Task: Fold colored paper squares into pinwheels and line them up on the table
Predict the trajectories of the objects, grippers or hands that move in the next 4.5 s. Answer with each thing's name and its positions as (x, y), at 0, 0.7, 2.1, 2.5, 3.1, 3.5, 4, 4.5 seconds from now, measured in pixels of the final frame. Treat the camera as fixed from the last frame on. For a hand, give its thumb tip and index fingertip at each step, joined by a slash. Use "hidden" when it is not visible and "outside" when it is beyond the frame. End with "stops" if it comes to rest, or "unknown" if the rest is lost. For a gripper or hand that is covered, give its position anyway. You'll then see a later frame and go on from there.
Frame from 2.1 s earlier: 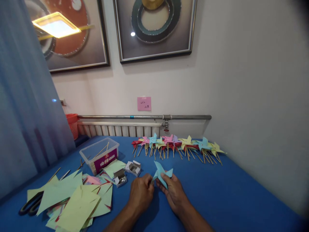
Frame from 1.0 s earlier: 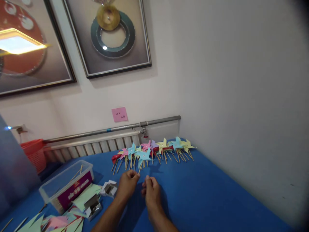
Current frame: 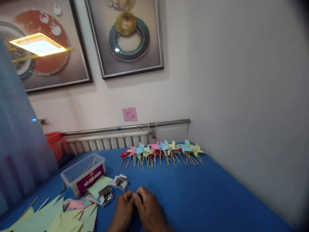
yellow pinwheel paper: (64, 224) (64, 224) (116, 191) (138, 188) (136, 185) (140, 189) (140, 190) (137, 193)
left hand: (139, 191)/(134, 201) (132, 213)/(135, 216) (110, 182)/(109, 187) (131, 185)/(129, 188) (128, 182)/(127, 186) (131, 181)/(130, 189) (134, 185)/(130, 189) (131, 184)/(128, 187)

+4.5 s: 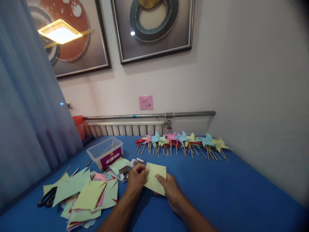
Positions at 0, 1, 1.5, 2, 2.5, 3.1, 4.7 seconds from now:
yellow pinwheel paper: (155, 177) (158, 176) (155, 178) (155, 179) (148, 174) (153, 178) (153, 178)
left hand: (151, 169)/(147, 170) (152, 174)/(156, 177) (154, 176)/(150, 179) (154, 175)/(148, 178) (147, 170)/(141, 173) (153, 173)/(145, 176) (154, 175)/(148, 177)
right hand: (153, 172)/(152, 173) (154, 173)/(154, 172) (154, 175)/(152, 175) (152, 175)/(151, 175) (155, 178)/(151, 172) (152, 176)/(153, 179) unknown

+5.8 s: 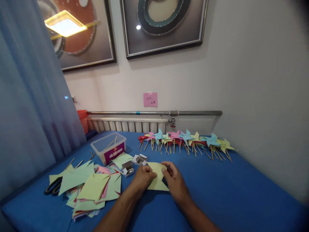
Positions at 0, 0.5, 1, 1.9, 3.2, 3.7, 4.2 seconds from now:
right hand: (162, 167)/(160, 164) (161, 170)/(157, 169) (162, 172)/(157, 171) (161, 174)/(155, 163) (161, 169)/(160, 159) (155, 170)/(155, 173) unknown

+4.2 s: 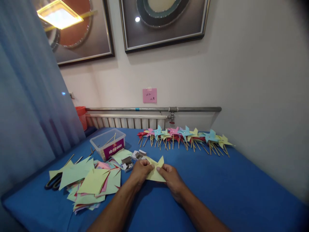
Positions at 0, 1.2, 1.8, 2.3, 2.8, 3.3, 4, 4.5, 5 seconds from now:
yellow pinwheel paper: (155, 170) (155, 164) (156, 163) (156, 166) (158, 167) (157, 168) (157, 168) (161, 164) (161, 164)
left hand: (157, 165)/(150, 168) (156, 164)/(151, 166) (157, 164)/(151, 167) (157, 164)/(152, 168) (158, 165)/(153, 168) (157, 164)/(151, 167) (155, 163)/(151, 167) (126, 162)/(128, 164) (134, 161)/(137, 163)

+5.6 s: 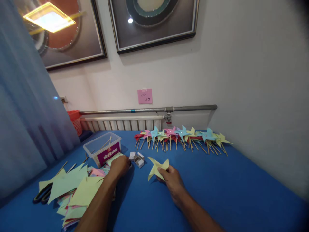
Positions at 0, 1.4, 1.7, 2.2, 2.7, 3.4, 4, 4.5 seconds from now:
left hand: (127, 163)/(128, 166) (128, 163)/(129, 164) (129, 161)/(129, 163) (145, 172)/(147, 178) (144, 169)/(147, 170) (155, 171)/(154, 173) stops

